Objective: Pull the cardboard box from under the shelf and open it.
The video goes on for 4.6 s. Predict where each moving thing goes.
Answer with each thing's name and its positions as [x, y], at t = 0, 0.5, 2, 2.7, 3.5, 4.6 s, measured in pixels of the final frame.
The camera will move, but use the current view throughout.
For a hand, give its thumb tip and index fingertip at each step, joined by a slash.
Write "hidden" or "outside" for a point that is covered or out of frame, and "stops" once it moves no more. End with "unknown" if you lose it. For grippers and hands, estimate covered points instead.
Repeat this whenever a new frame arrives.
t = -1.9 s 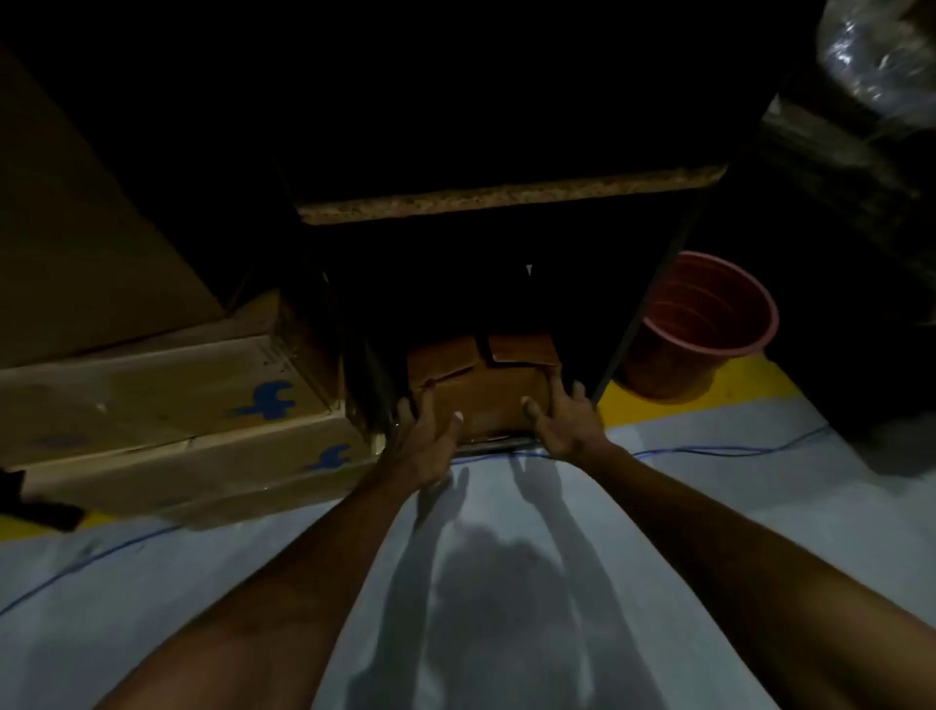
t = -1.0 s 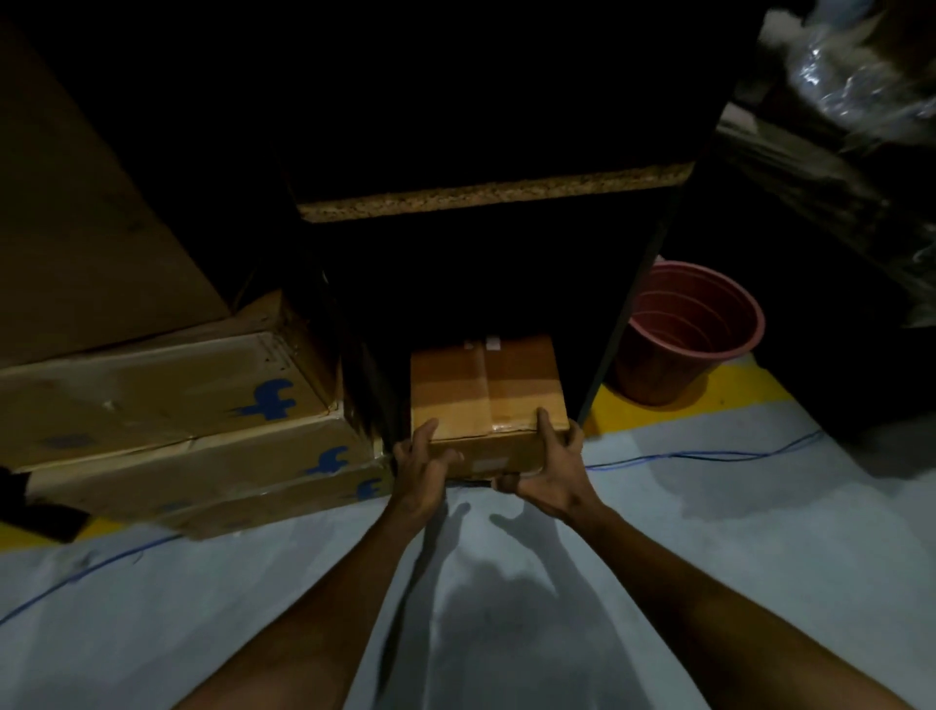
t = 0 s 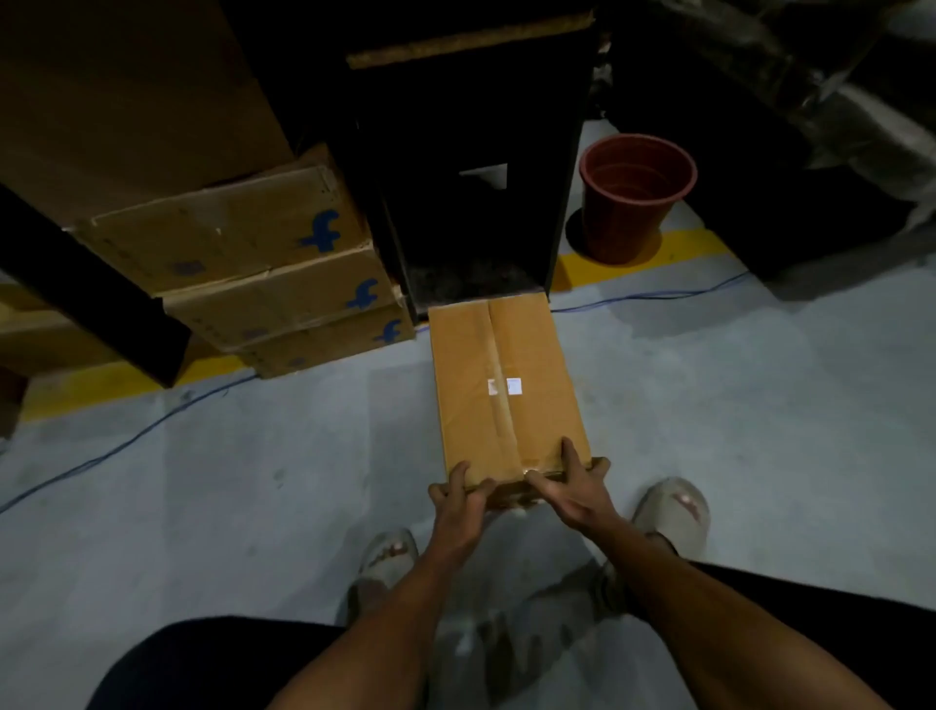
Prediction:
plain brown cardboard box: [506, 392] [518, 432] [521, 443] [513, 442] [521, 472] [520, 461]
left hand: [494, 478]/[469, 464] [539, 518]/[475, 462] [451, 486]/[432, 487] [486, 503]/[447, 449] [495, 566]/[494, 571] [472, 502]/[473, 472]
right hand: [524, 471]/[569, 442] [556, 485]/[590, 474] [590, 456]/[612, 452] [582, 463]/[601, 437] [594, 567]/[598, 551] [542, 503]/[544, 476]

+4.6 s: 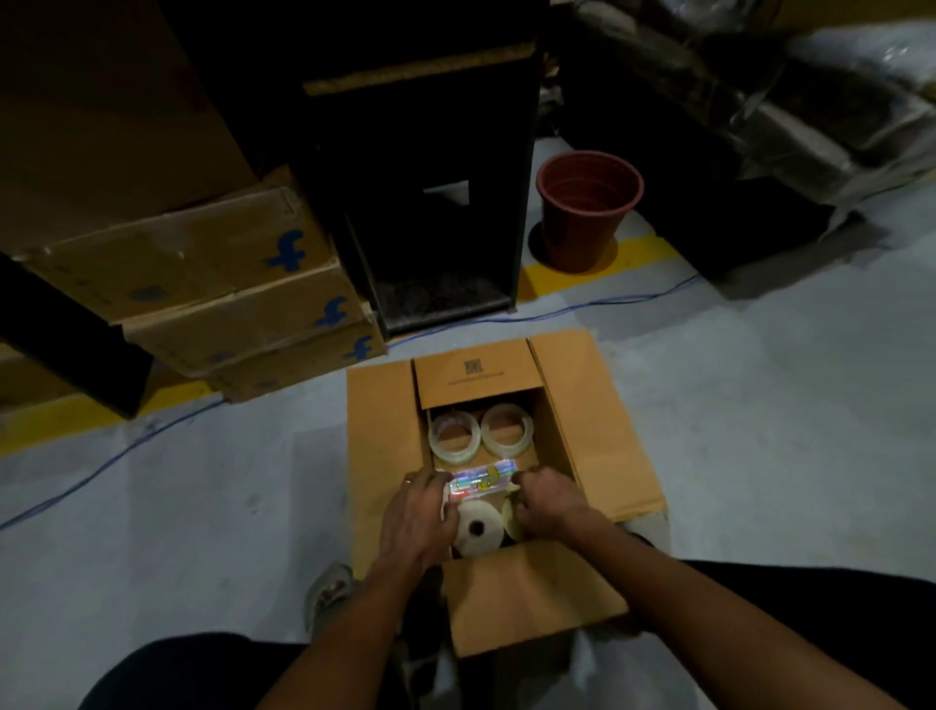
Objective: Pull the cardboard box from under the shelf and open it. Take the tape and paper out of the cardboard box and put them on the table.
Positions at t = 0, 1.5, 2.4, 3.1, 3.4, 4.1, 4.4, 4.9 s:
white label roll: [477, 528] [477, 528] [484, 522] hidden hidden [433, 428] [320, 368] outside
yellow-topped label roll: [513, 517] [513, 517] hidden hidden hidden [485, 406] [405, 319] outside
left hand: [449, 512]/[449, 482] [429, 462]/[420, 430] [488, 526]/[477, 479] [492, 533]/[482, 518] [504, 521]/[492, 495] [455, 463]/[423, 376] [343, 405]/[316, 304] outside
right hand: [518, 508]/[519, 481] [480, 398]/[474, 340] [516, 520]/[518, 475] [515, 507]/[514, 488] [518, 487]/[511, 452] [488, 445]/[482, 340] [410, 375]/[403, 254] outside

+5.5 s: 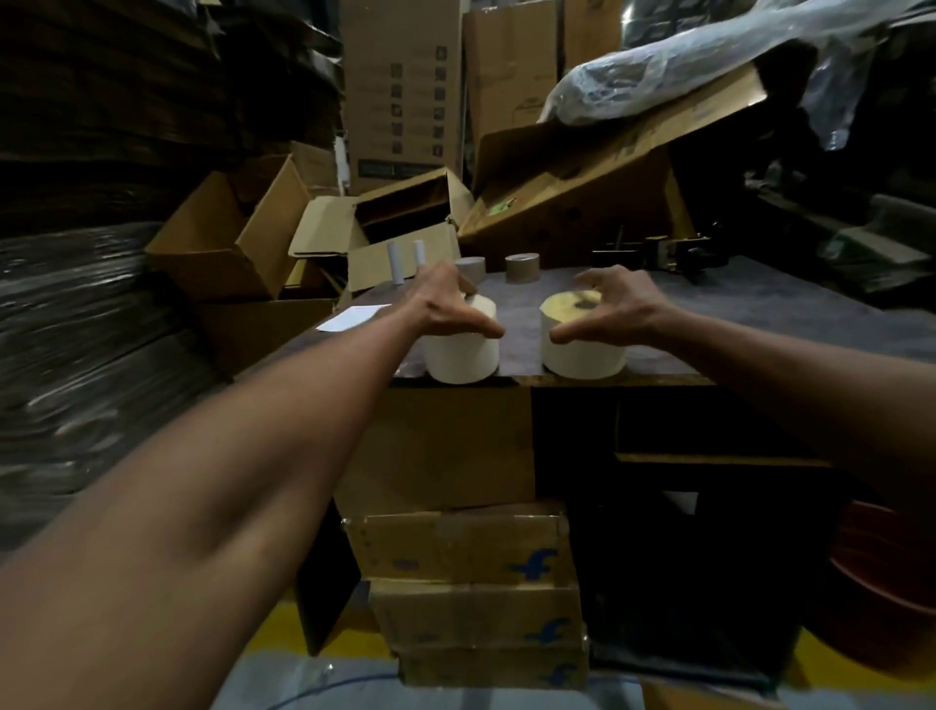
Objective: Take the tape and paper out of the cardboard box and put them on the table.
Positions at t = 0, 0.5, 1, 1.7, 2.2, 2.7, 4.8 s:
white label roll: [461, 341] [454, 336] [369, 338] [350, 337] stops
yellow-topped label roll: [582, 334] [564, 330] [490, 328] [431, 329] stops
left hand: [501, 323]/[468, 292] [485, 346]/[420, 306] [399, 343]/[340, 321] [375, 346]/[324, 324] [377, 369]/[300, 325] [482, 553]/[473, 528] outside
right hand: [546, 329]/[577, 278] [546, 337]/[603, 288] [469, 334]/[515, 306] [410, 338]/[457, 316] [440, 364]/[468, 327] [532, 543]/[537, 505] outside

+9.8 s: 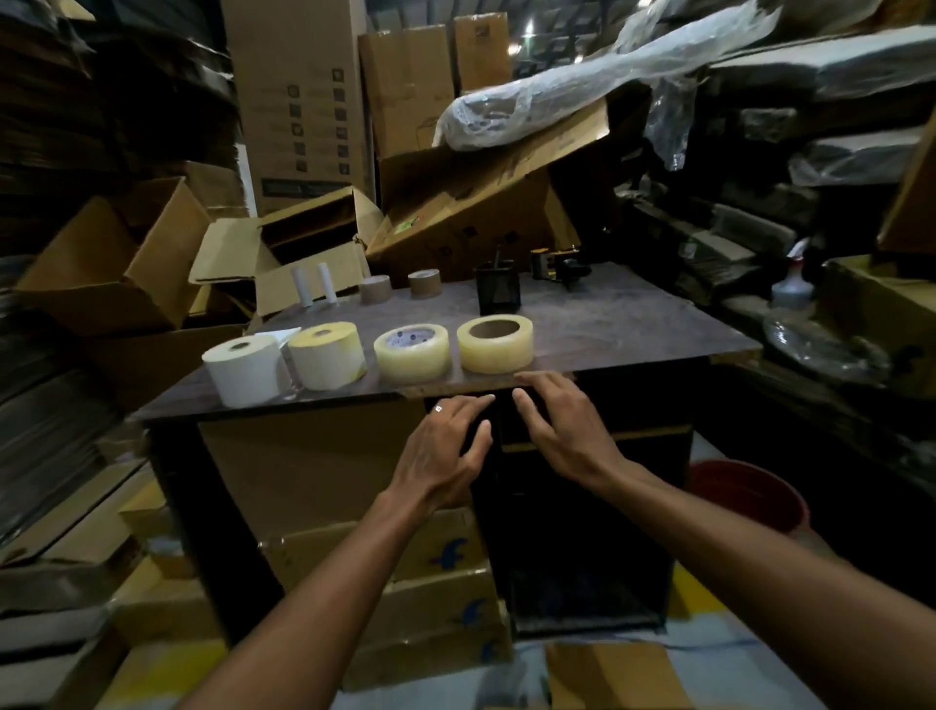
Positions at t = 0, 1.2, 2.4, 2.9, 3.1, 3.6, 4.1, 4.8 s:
left hand: [488, 420]/[491, 391] outside outside outside outside outside outside outside
right hand: [519, 391]/[518, 376] outside outside outside unknown

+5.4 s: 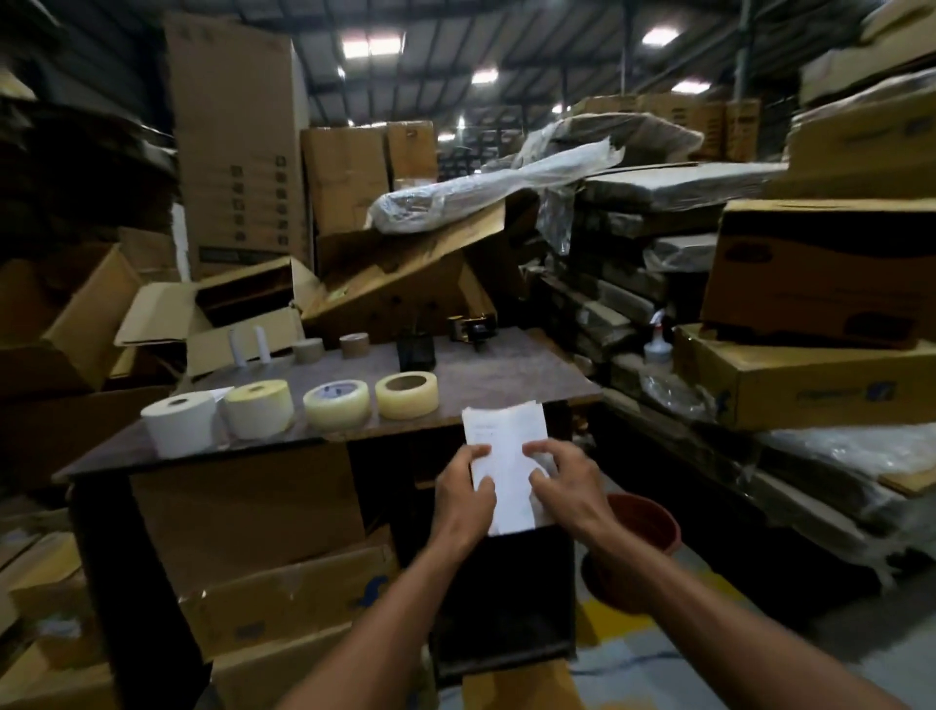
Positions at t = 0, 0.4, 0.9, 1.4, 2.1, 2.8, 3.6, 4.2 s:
stack of white paper slips: [509, 466] [493, 385] [488, 383] [485, 388] [492, 393] stops
left hand: [484, 480]/[489, 450] [476, 387]/[471, 372] [465, 386]/[462, 369] [471, 389]/[469, 406] [479, 444]/[482, 429] outside/[538, 695] outside outside
right hand: [537, 474]/[527, 450] [523, 384]/[515, 367] [511, 381]/[508, 369] [514, 379]/[510, 384] [539, 413]/[532, 401] outside/[565, 683] outside outside

